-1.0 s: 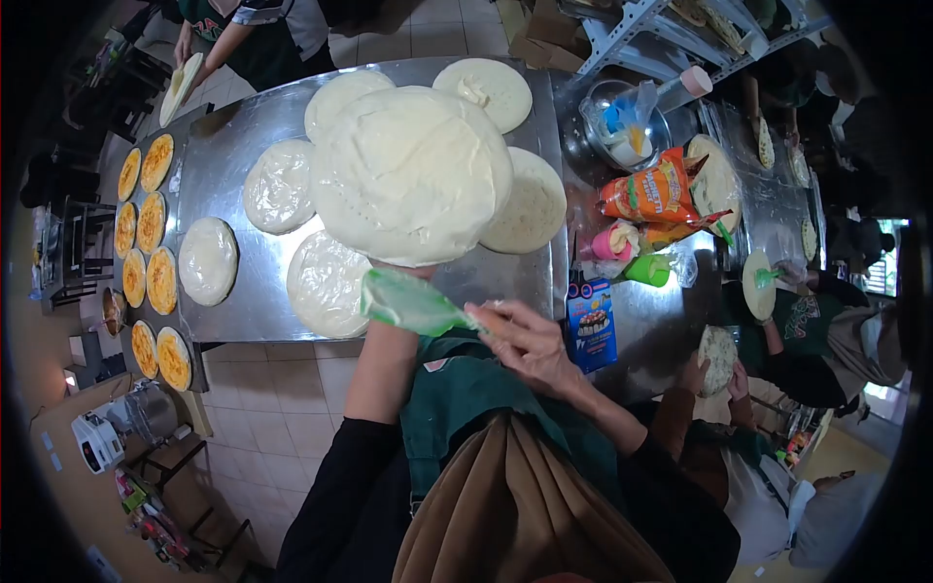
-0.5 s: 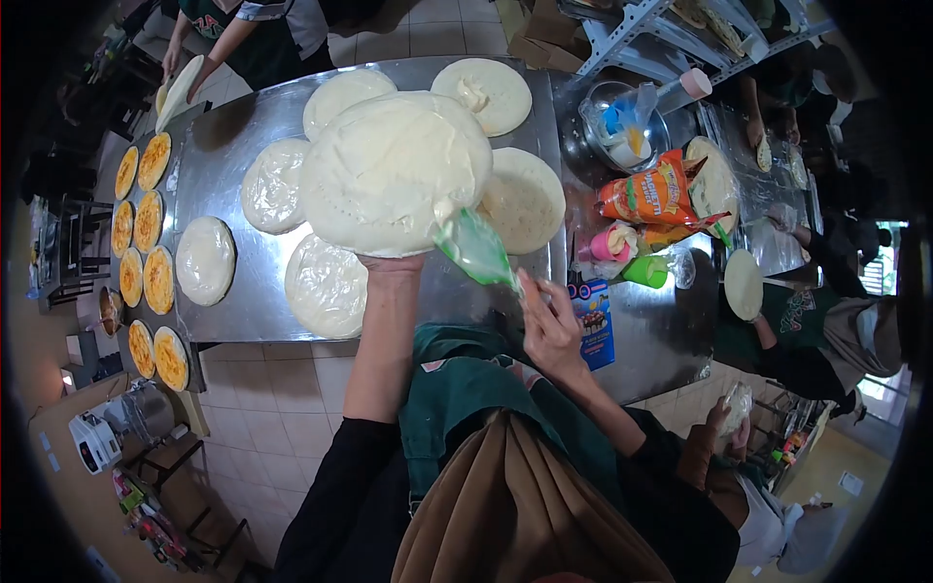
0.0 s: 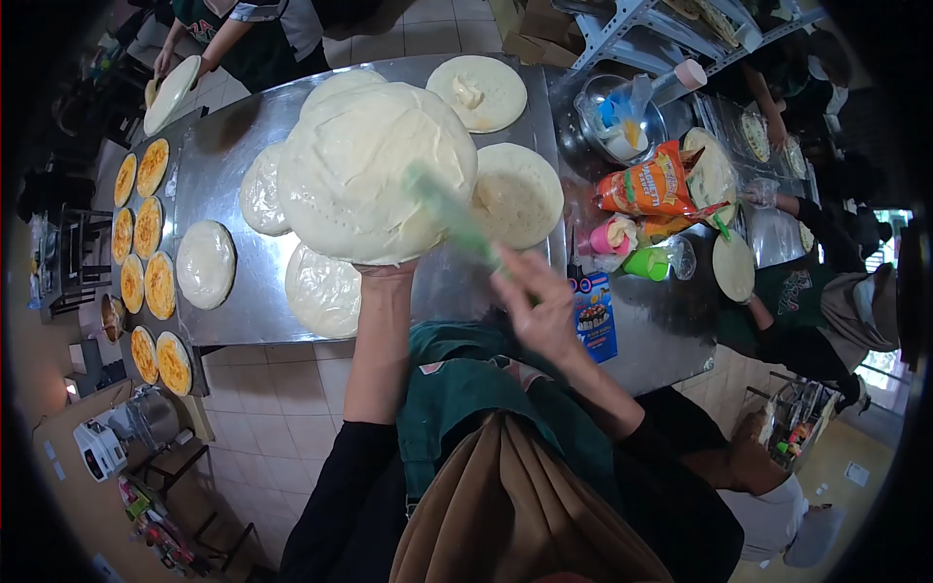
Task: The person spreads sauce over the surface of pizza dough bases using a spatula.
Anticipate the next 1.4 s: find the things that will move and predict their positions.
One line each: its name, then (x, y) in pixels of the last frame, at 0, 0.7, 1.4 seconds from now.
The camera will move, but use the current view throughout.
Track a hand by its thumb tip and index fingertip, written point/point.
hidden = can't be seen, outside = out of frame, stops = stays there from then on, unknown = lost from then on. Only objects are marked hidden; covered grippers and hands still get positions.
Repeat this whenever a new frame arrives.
round pizza base with white sauce: (378, 173) (368, 174) (420, 197)
green spatula: (458, 222) (485, 175) (435, 205)
left hand: (324, 209)/(371, 155) (336, 211)/(380, 163) (343, 234)/(382, 194)
right hand: (490, 293)/(480, 257) (485, 261)/(471, 230) (510, 255)/(488, 222)

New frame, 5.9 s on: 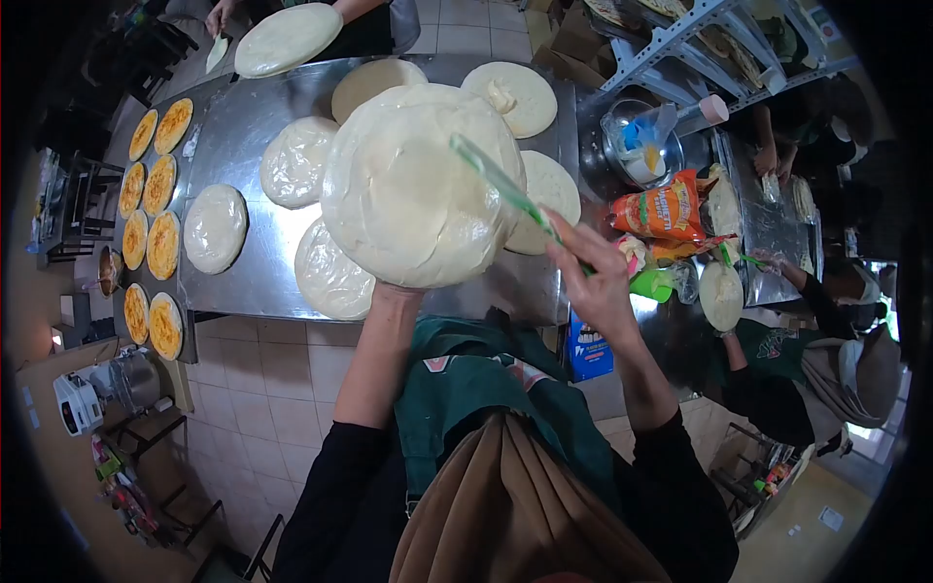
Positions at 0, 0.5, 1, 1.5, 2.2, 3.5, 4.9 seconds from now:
round pizza base with white sauce: hidden hidden (424, 184) (427, 168) (413, 158) hidden hidden
green spatula: (504, 185) (432, 327) (537, 206) (523, 192) (542, 148) (528, 139) (453, 306)
right hand: (546, 254)/(535, 219) (517, 334)/(496, 312) (546, 276)/(544, 249) (544, 263)/(544, 225) (536, 237)/(530, 201) (565, 204)/(555, 163) (525, 326)/(501, 297)

